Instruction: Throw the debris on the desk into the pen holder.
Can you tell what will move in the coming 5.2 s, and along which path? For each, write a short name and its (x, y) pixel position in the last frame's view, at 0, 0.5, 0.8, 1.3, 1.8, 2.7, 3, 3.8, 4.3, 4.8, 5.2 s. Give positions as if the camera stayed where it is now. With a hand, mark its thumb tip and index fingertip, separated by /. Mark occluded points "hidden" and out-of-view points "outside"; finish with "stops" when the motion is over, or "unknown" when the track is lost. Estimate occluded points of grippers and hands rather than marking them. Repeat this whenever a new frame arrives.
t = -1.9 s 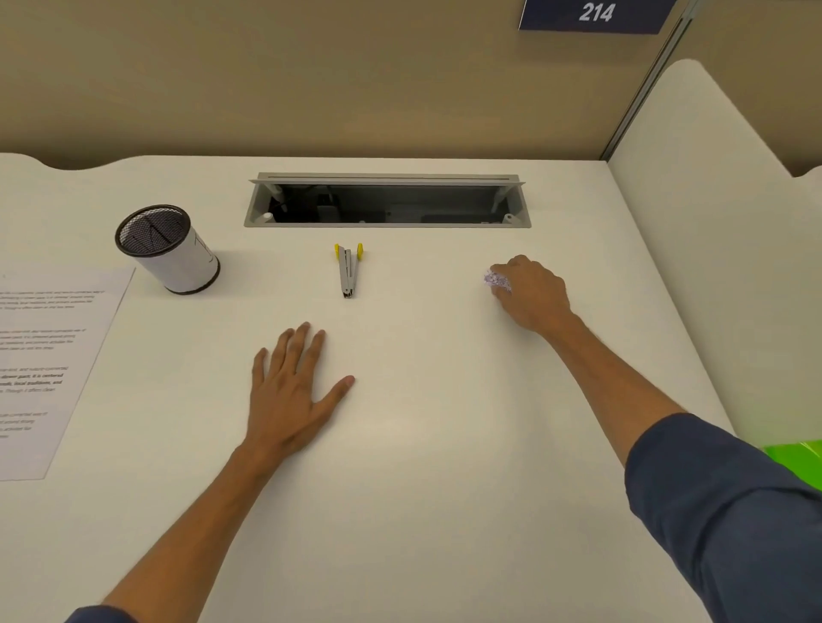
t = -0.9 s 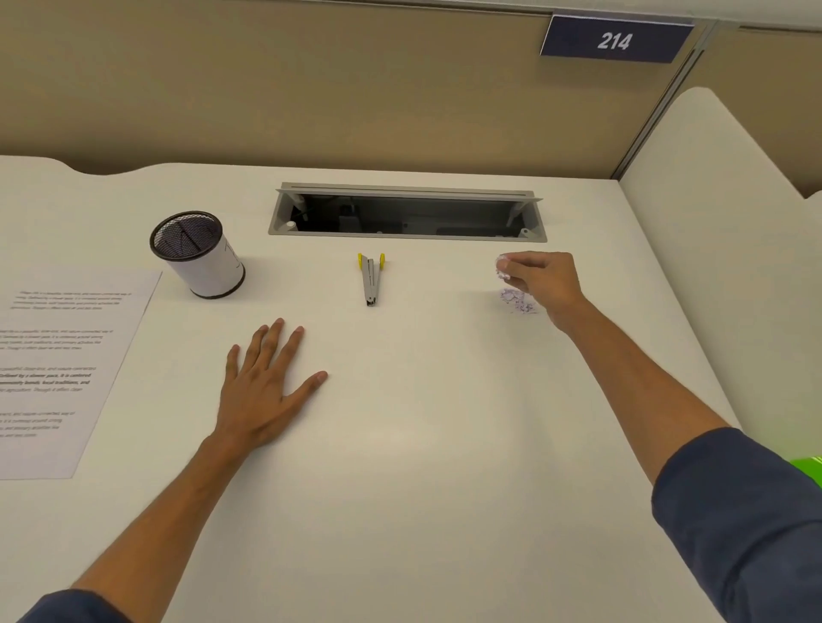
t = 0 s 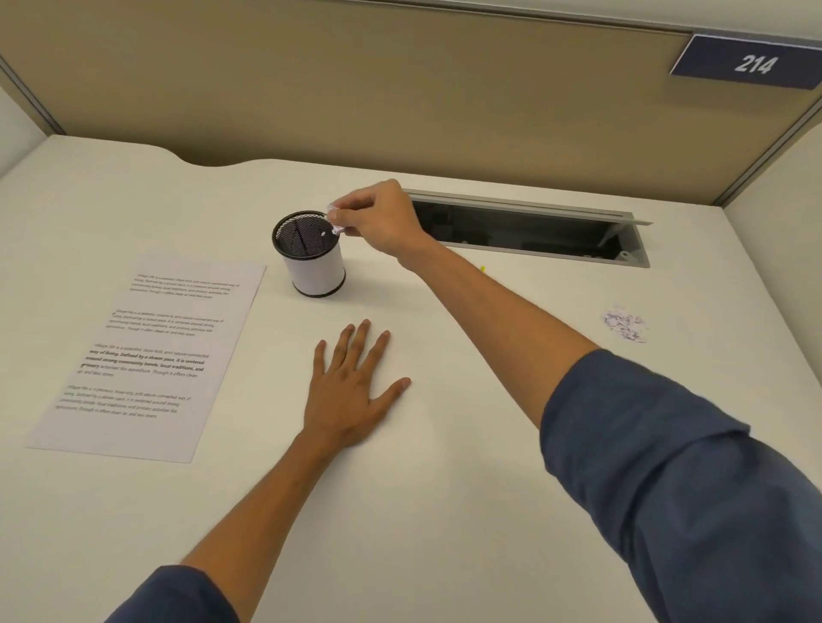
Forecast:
pinch of small paper scraps: (624, 324) (624, 324) (624, 324) (624, 324) (624, 324) (609, 321) (626, 306) (390, 228) (308, 242) hidden hidden
right hand: (333, 220)/(331, 218) (317, 214)/(306, 216) (307, 222)/(309, 218) (464, 255)/(461, 258) (621, 333)/(641, 307) (614, 313)/(608, 317) (630, 302)/(628, 299) (386, 226)/(387, 224) (317, 230)/(314, 236) (321, 217)/(306, 216) (334, 219)/(333, 210)

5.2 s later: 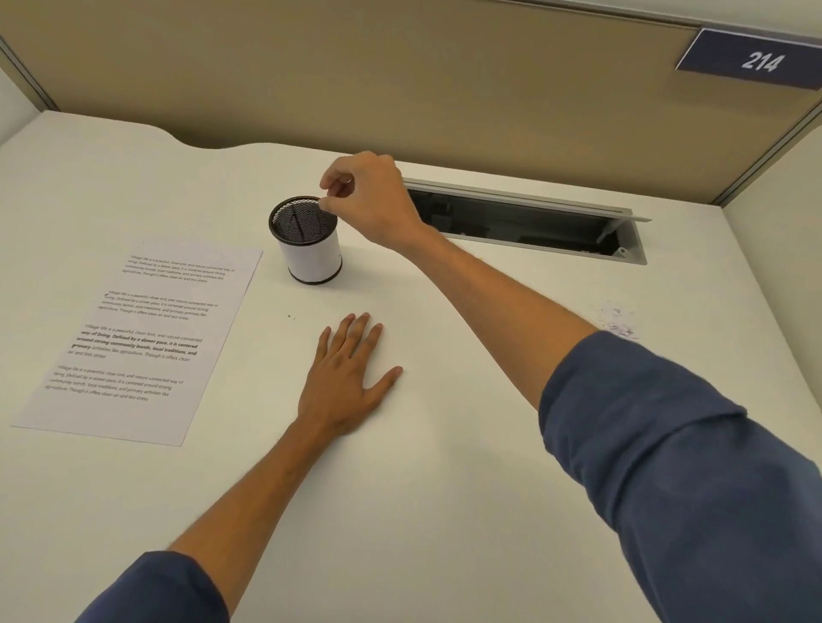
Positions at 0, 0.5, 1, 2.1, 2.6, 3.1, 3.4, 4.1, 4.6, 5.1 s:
pinch of small paper scraps: (619, 324) (619, 324) (619, 324) (619, 324) (618, 326) (617, 328) (614, 322) (623, 310) (487, 222) (317, 204)
right hand: (333, 204)/(332, 195) (564, 298)/(569, 285) (614, 350)/(664, 337) (625, 335)/(682, 334) (587, 320)/(611, 297) (610, 327)/(614, 308) (615, 325)/(607, 317) (625, 308)/(624, 301) (481, 222)/(474, 216) (319, 203)/(314, 204)

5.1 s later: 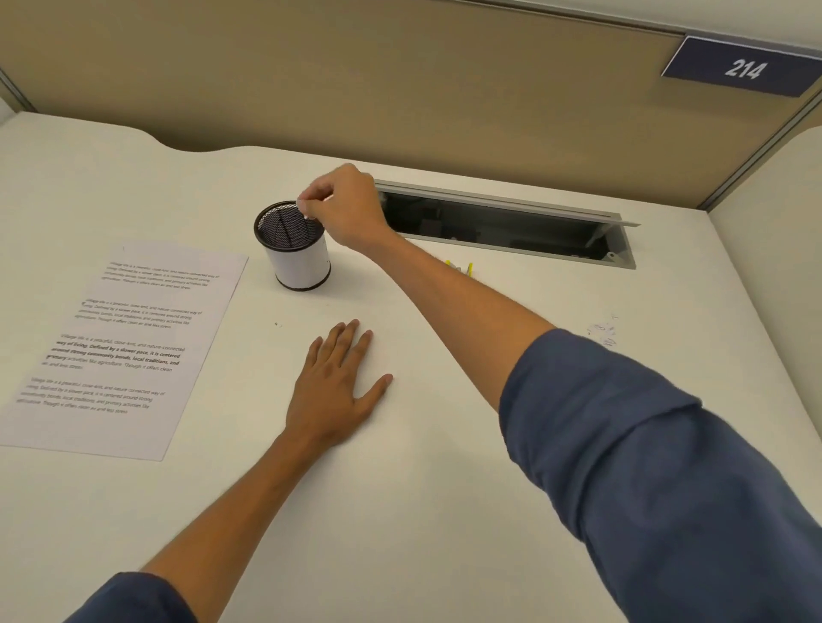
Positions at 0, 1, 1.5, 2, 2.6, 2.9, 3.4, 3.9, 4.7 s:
pinch of small paper scraps: (604, 333) (604, 333) (604, 333) (604, 333) (604, 333) (604, 333) (601, 332) (589, 332) (570, 332)
right hand: (305, 208)/(299, 209) (353, 220)/(354, 216) (556, 330)/(562, 315) (594, 348)/(640, 321) (602, 337)/(661, 320) (619, 350)/(688, 350) (572, 329)/(612, 303) (558, 348)/(605, 316) (557, 338)/(576, 308)

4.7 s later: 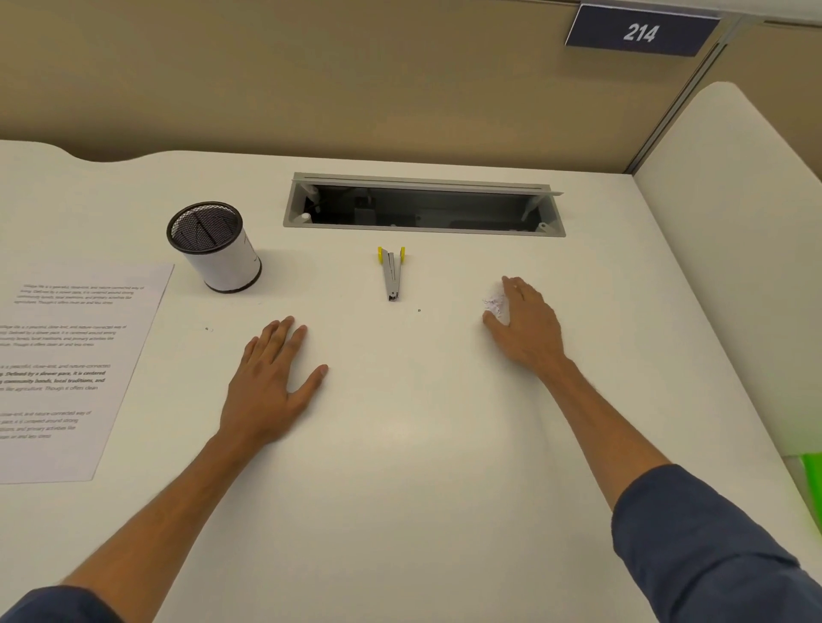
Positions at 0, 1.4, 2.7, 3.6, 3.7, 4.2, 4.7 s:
pinch of small paper scraps: (496, 303) (225, 202) hidden hidden hidden hidden hidden
right hand: (490, 310)/(507, 279) (232, 199)/(234, 196) (386, 274)/(394, 256) (455, 317)/(488, 276) (426, 335)/(452, 282) (419, 337)/(459, 290) (439, 329)/(479, 287)

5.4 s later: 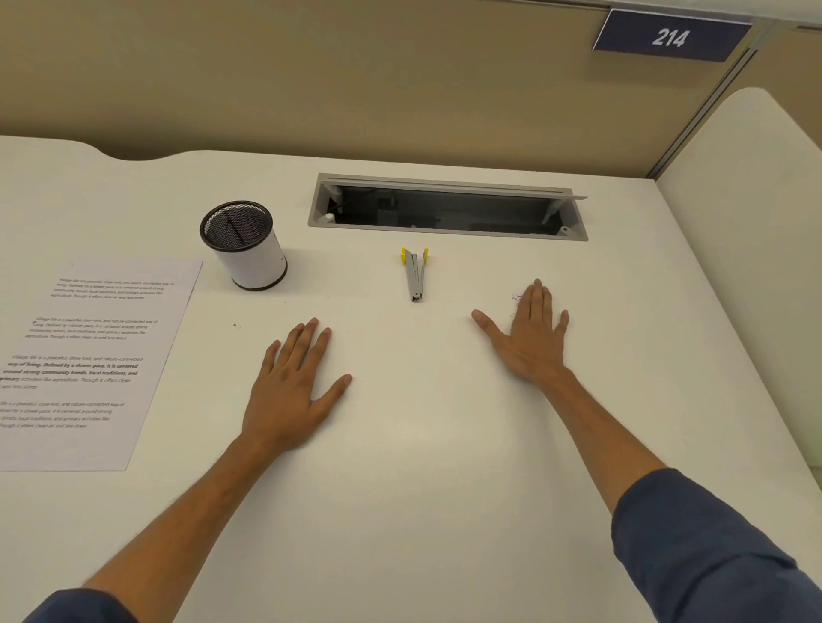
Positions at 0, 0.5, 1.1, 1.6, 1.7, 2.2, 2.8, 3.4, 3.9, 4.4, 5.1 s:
right hand: (480, 315)/(533, 286) (521, 309)/(511, 285) (513, 305)/(508, 303) (517, 303)/(509, 306) (518, 302)/(513, 300) (394, 232)/(387, 226) (255, 208)/(239, 207) (353, 265)/(359, 248) (460, 337)/(481, 300) (494, 313)/(527, 276) (459, 328)/(522, 305)

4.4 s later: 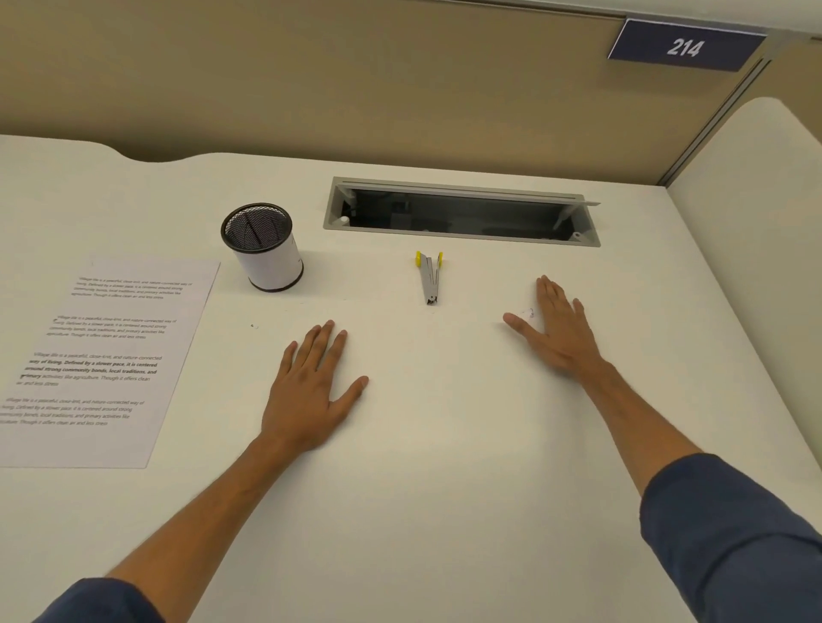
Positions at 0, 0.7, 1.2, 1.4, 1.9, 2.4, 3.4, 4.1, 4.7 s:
pinch of small paper scraps: (528, 313) (528, 313) (503, 303) (502, 300) (501, 301) (501, 301) (249, 212) hidden hidden
right hand: (509, 317)/(542, 281) (475, 332)/(536, 309) (500, 312)/(515, 290) (497, 304)/(500, 290) (511, 305)/(499, 304) (510, 296)/(506, 293) (270, 218)/(252, 215) (270, 213)/(269, 195) (373, 326)/(367, 309)

